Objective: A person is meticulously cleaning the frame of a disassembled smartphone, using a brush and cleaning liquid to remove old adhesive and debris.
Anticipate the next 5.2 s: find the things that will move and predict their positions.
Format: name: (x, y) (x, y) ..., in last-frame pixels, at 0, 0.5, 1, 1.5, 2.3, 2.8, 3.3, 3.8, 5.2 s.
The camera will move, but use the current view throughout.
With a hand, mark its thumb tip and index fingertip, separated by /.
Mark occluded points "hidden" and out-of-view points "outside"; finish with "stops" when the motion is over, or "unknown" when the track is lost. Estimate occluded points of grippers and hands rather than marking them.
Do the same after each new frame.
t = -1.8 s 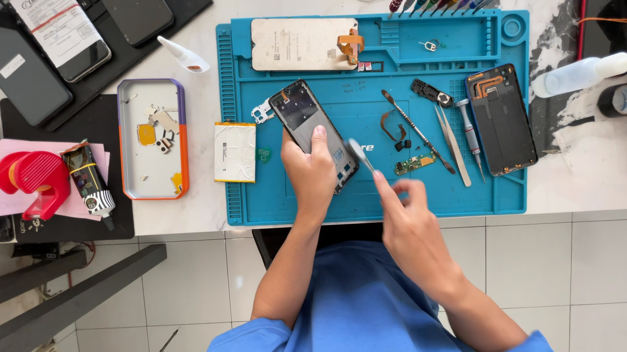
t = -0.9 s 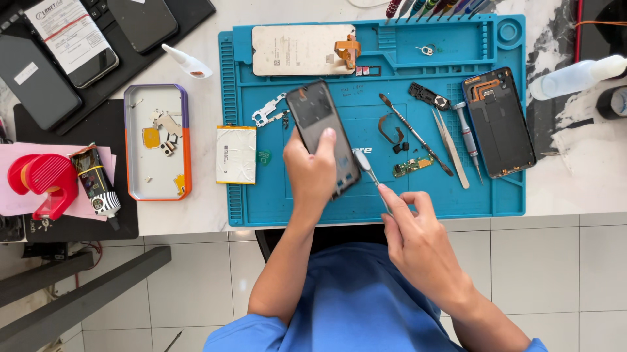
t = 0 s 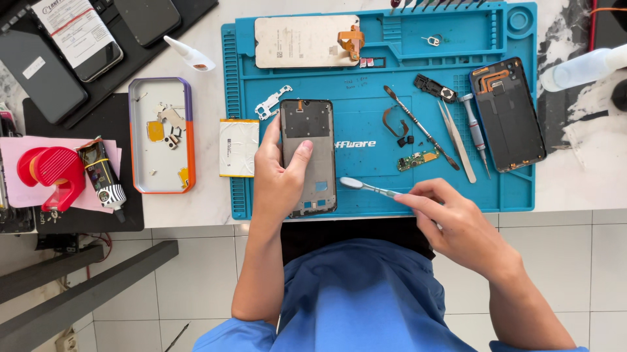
gray and black smartphone frame: (309, 158) (340, 148) (345, 150) (347, 151) (344, 177) (342, 189) (341, 188) (342, 188) (334, 186)
blue-gray toothbrush: (394, 196) (405, 176) (401, 184) (430, 139) (425, 151) (407, 170) (401, 170) (404, 182) (377, 160)
left hand: (307, 141)/(299, 110) (341, 142)/(333, 92) (344, 142)/(341, 99) (346, 146)/(345, 101) (347, 164)/(340, 107) (338, 179)/(334, 132) (340, 175)/(334, 123) (341, 175)/(334, 124) (341, 175)/(307, 119)
right hand: (420, 209)/(397, 199) (430, 189)/(416, 175) (434, 194)/(414, 184) (456, 152)/(446, 141) (447, 166)/(441, 153) (429, 187)/(417, 176) (421, 190)/(411, 174) (423, 207)/(415, 184) (394, 175)/(381, 164)

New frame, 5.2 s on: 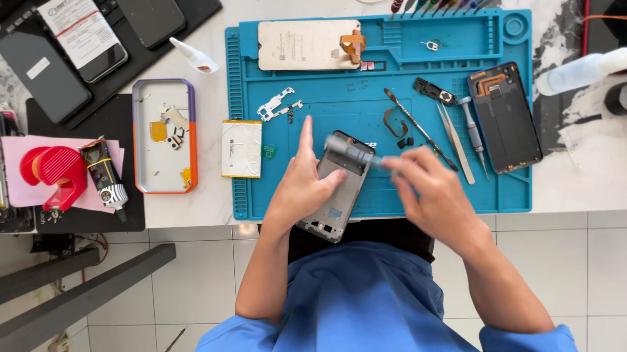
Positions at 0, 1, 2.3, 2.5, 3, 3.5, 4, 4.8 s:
gray and black smartphone frame: (335, 187) (352, 160) (329, 133) (330, 135) (329, 136) (330, 135) (326, 137) (323, 140)
blue-gray toothbrush: (378, 161) (418, 149) (365, 202) (387, 176) (386, 182) (394, 173) (396, 163) (386, 162)
left hand: (343, 175)/(309, 120) (332, 154)/(331, 145) (316, 164)/(295, 177) (316, 167)/(303, 175) (317, 169)/(305, 177) (317, 170)/(305, 178) (313, 170)/(302, 173) (309, 170)/(297, 172)
right hand: (394, 175)/(382, 165) (395, 165)/(398, 158) (389, 224)/(373, 202) (411, 197)/(392, 179) (406, 204)/(387, 187) (412, 193)/(395, 175) (418, 182)/(398, 167) (404, 184)/(384, 164)

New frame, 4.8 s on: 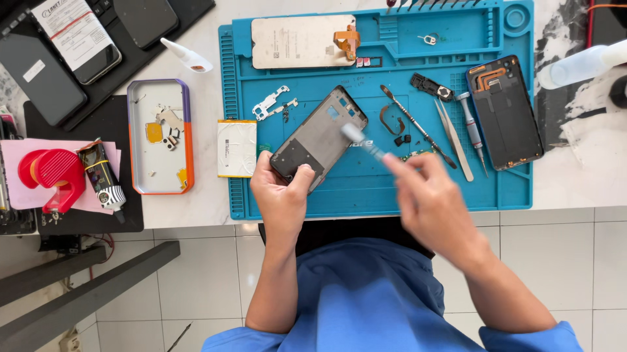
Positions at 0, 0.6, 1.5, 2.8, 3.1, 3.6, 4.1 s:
gray and black smartphone frame: (319, 138) (323, 132) (329, 132) (352, 118) (350, 113) (357, 107) (351, 132)
blue-gray toothbrush: (383, 158) (358, 166) (330, 165) (370, 193) (369, 194) (402, 184) (396, 170)
left hand: (305, 168)/(293, 170) (294, 163)/(289, 163) (286, 161)/(299, 159) (305, 168)/(313, 163) (308, 167)/(313, 161) (316, 159)/(320, 153) (305, 175)/(313, 169)
right hand: (402, 181)/(381, 161) (375, 187)/(357, 166) (351, 191)/(329, 168) (395, 204)/(374, 192) (393, 210)/(372, 195) (432, 207)/(410, 186) (418, 185)/(401, 172)

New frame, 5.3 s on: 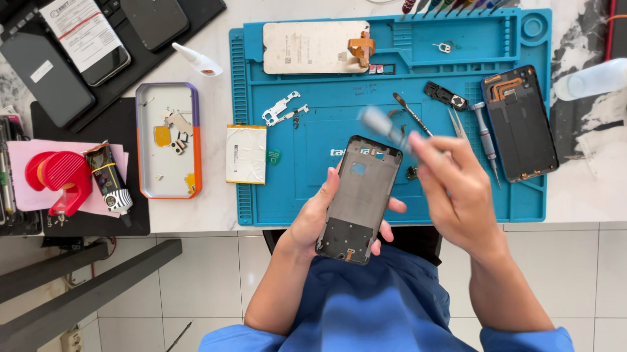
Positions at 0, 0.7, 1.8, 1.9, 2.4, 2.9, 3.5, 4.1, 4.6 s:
gray and black smartphone frame: (360, 199) (345, 201) (364, 218) (367, 221) (389, 254) (390, 263) (375, 264) (372, 268) (374, 275)
blue-gray toothbrush: (408, 143) (422, 156) (445, 141) stops
silver metal tweezers: (460, 132) (460, 132) (465, 139) (472, 134) (449, 175) (450, 179) (452, 183) (452, 189) (451, 195)
left hand: (338, 173)/(380, 158) (325, 180)/(337, 138) (343, 196)/(350, 149) (333, 190)/(356, 151) (365, 205)/(397, 171) (370, 208)/(409, 175) (370, 207)/(435, 265) (368, 206)/(437, 246) (371, 209)/(442, 240)
right hand: (425, 162)/(413, 139) (443, 169)/(423, 156) (462, 138)/(464, 129) (471, 134)/(470, 122) (442, 189)/(431, 175) (413, 179)/(404, 175) (418, 175)/(399, 183) (426, 178)/(404, 179) (443, 182)/(418, 186)

